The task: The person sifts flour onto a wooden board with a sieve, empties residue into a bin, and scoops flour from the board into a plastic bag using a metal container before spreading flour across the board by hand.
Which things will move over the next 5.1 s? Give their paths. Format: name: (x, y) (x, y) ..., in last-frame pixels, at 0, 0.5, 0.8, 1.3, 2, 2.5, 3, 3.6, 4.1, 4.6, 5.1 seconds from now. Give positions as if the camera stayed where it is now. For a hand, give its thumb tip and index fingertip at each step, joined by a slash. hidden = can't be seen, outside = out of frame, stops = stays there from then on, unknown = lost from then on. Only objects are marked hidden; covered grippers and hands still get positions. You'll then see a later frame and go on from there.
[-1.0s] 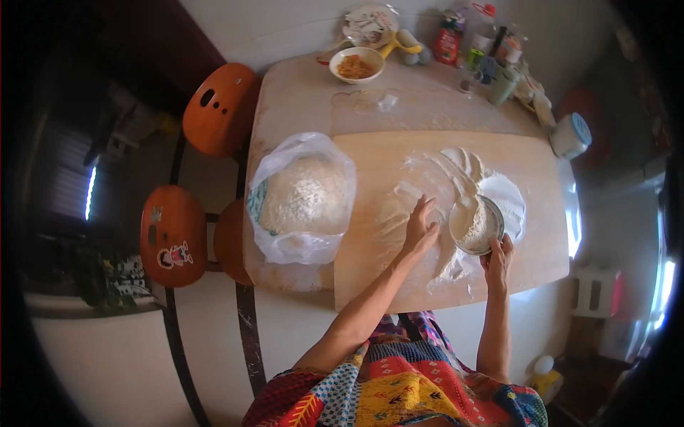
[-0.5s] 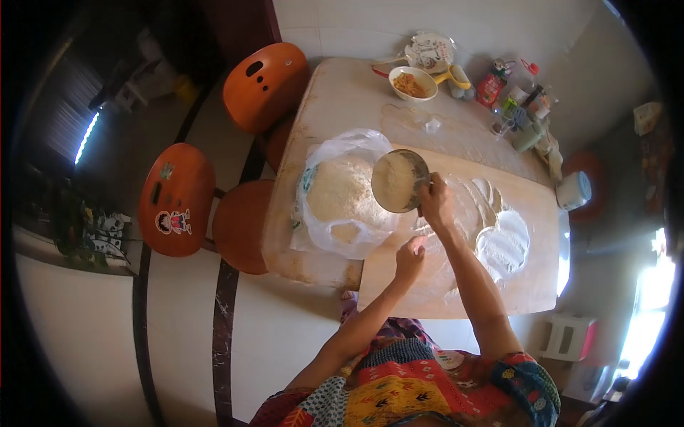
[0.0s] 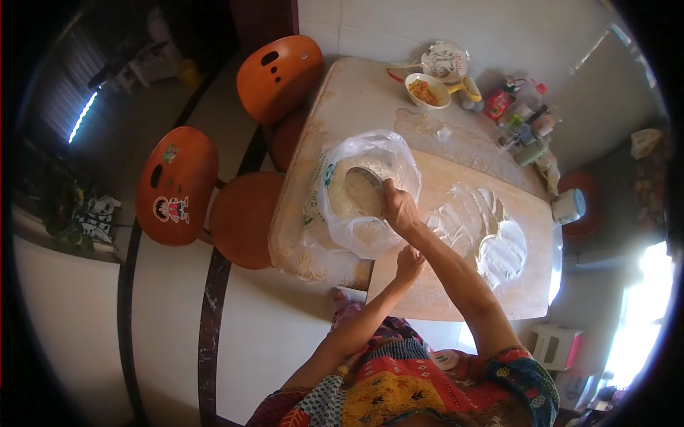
round metal bowl: (366, 190) (372, 185) (407, 178) (518, 260) (530, 276) (538, 282) (536, 279) stops
left hand: (425, 249)/(420, 250) (435, 247)/(429, 244) (437, 255)/(435, 250) (443, 255)/(431, 229) (473, 202)/(465, 179) (518, 216)/(515, 211) (515, 254)/(507, 260) (483, 254)/(482, 238) (508, 263)/(492, 241) (502, 281)/(507, 255) (506, 288)/(512, 257)
right hand: (386, 196)/(387, 189) (393, 207)/(390, 190) (423, 195)/(427, 189) (526, 273)/(524, 272) (537, 288)/(535, 289) (545, 293)/(542, 294) (543, 290)/(541, 291) stops

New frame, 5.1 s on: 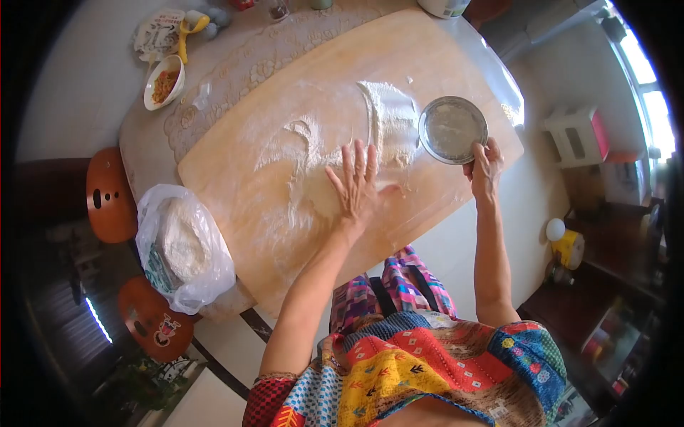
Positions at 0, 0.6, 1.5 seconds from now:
round metal bowl: (452, 130) (395, 128) (351, 167)
left hand: (401, 191)/(370, 149) (331, 168)/(305, 156) (301, 186)/(291, 174)
right hand: (477, 141)/(474, 143) (423, 116)/(424, 118) (380, 158)/(381, 163)

